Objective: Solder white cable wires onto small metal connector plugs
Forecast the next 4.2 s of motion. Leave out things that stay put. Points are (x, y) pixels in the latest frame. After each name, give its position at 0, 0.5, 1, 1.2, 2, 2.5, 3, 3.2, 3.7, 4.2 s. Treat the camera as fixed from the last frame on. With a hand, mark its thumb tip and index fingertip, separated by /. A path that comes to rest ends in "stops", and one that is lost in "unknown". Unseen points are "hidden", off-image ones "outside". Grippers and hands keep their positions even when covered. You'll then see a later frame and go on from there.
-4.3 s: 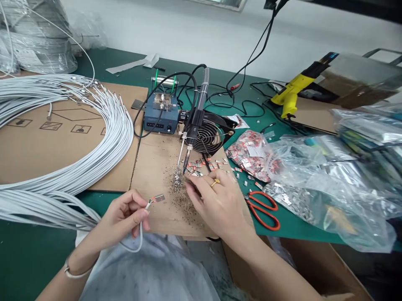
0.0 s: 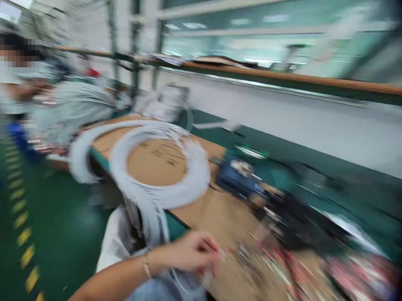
white cable with metal plug: (206, 278) (216, 289) (226, 300) (232, 300) (225, 259) (230, 262) (231, 264) stops

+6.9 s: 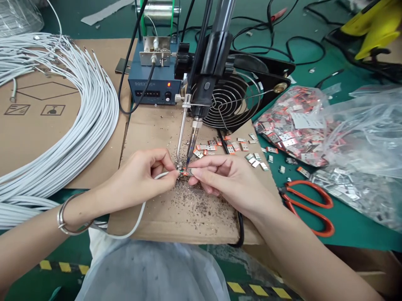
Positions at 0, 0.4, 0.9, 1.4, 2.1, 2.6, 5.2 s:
left hand: (173, 176)/(168, 179) (173, 177)/(169, 180) (174, 177)/(169, 179) (175, 178)/(169, 181) (174, 177)/(169, 179) (175, 177)/(168, 181) (44, 157)/(53, 163)

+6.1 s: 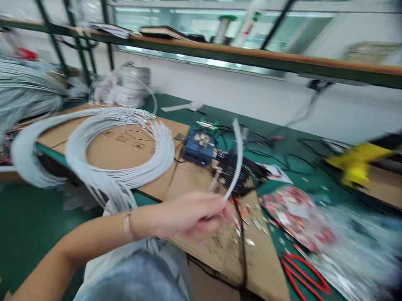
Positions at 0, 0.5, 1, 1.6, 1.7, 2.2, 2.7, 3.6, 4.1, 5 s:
white cable: (231, 189) outside (191, 293) (198, 280) (198, 281) (201, 276) (197, 278) (198, 275) (205, 280) (206, 279)
left hand: (231, 195)/(229, 217) (193, 288)/(198, 286) (211, 292)/(193, 291) (204, 276)/(195, 288) (201, 277)/(195, 292) (205, 280)/(202, 287) (201, 272)/(194, 293) (200, 276)/(196, 282) (213, 287)/(197, 287) (211, 282)/(197, 287)

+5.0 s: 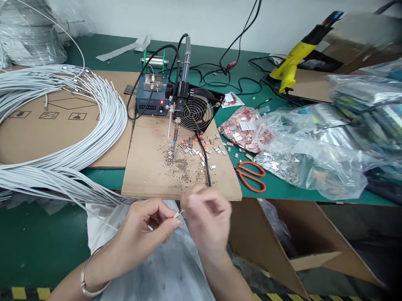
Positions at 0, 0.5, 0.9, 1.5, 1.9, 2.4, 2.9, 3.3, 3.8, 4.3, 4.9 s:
white cable: (171, 219) (169, 222) (163, 238) (135, 184) (141, 169) (142, 174) (141, 169) stops
small metal connector plug: hidden hidden hidden (211, 138) (209, 138) (183, 156) (177, 150) stops
left hand: (177, 218)/(169, 227) (178, 224)/(166, 230) (178, 218)/(166, 226) (154, 165)/(149, 168) (169, 151)/(163, 156) (171, 156)/(168, 160) (172, 152)/(170, 157) stops
right hand: (195, 196)/(199, 206) (175, 218)/(176, 221) (183, 216)/(182, 219) (215, 141)/(212, 142) (218, 136)/(211, 139) (183, 156)/(180, 157) (177, 149)/(176, 150) stops

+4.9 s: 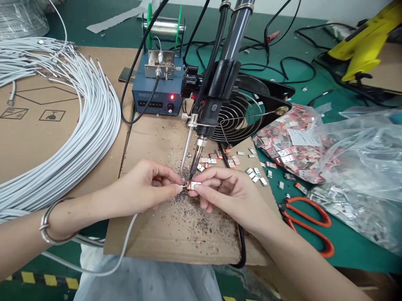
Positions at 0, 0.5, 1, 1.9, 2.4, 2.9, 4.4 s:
white cable: (133, 220) (134, 219) (135, 218) (135, 218) (139, 222) (66, 115) hidden
small metal connector plug: (194, 186) (193, 184) (195, 184) (193, 185) (181, 187) outside hidden
left hand: (184, 189)/(182, 192) (183, 188)/(179, 189) (182, 189)/(178, 189) (181, 189)/(177, 189) (177, 197)/(173, 201) outside/(18, 56) (161, 51)/(149, 53)
right hand: (191, 187)/(192, 185) (191, 186)/(192, 183) (192, 186)/(192, 182) (191, 189)/(191, 183) (191, 194)/(188, 185) (344, 112)/(309, 114) (163, 83)/(169, 67)

